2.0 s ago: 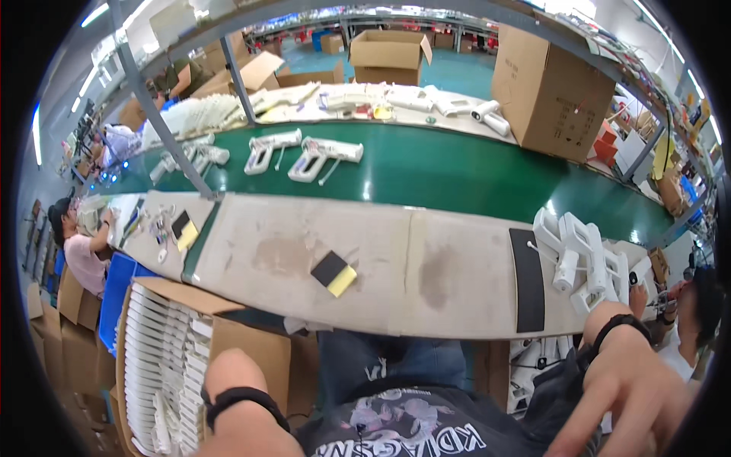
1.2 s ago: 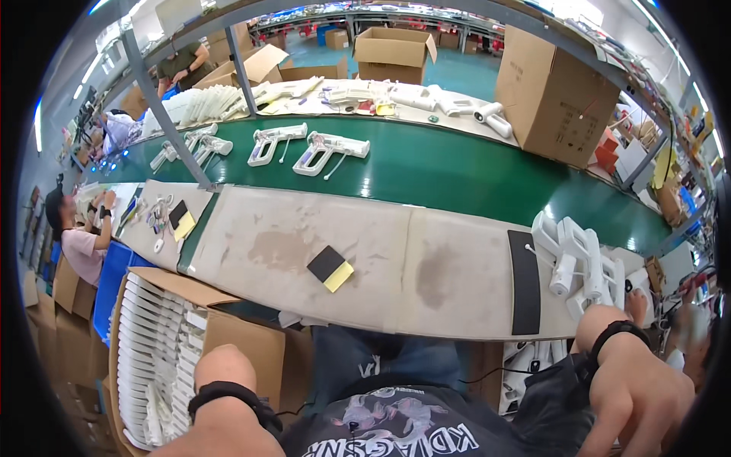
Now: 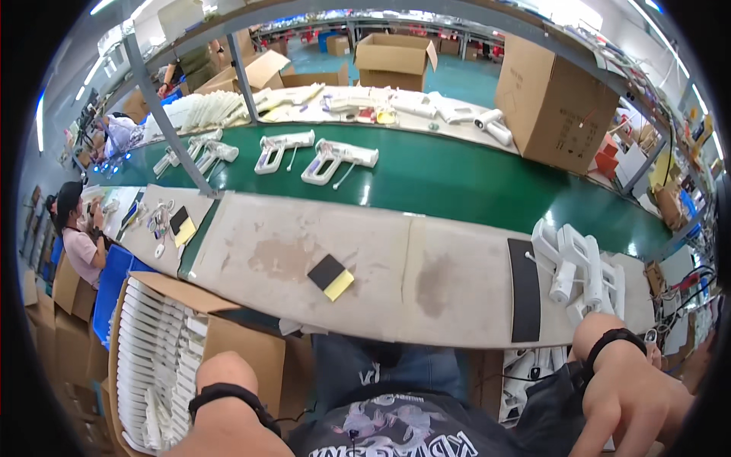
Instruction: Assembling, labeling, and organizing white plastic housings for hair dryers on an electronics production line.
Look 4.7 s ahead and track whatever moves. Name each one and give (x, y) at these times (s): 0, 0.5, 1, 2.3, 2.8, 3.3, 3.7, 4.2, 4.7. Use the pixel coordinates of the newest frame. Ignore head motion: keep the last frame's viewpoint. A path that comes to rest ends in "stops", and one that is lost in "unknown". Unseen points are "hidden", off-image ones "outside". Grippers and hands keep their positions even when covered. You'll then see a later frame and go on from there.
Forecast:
open white plastic housing with wiring: (339, 159) (339, 159) (339, 159) (339, 159) (339, 159) (377, 150) (401, 230) (403, 283) (406, 284)

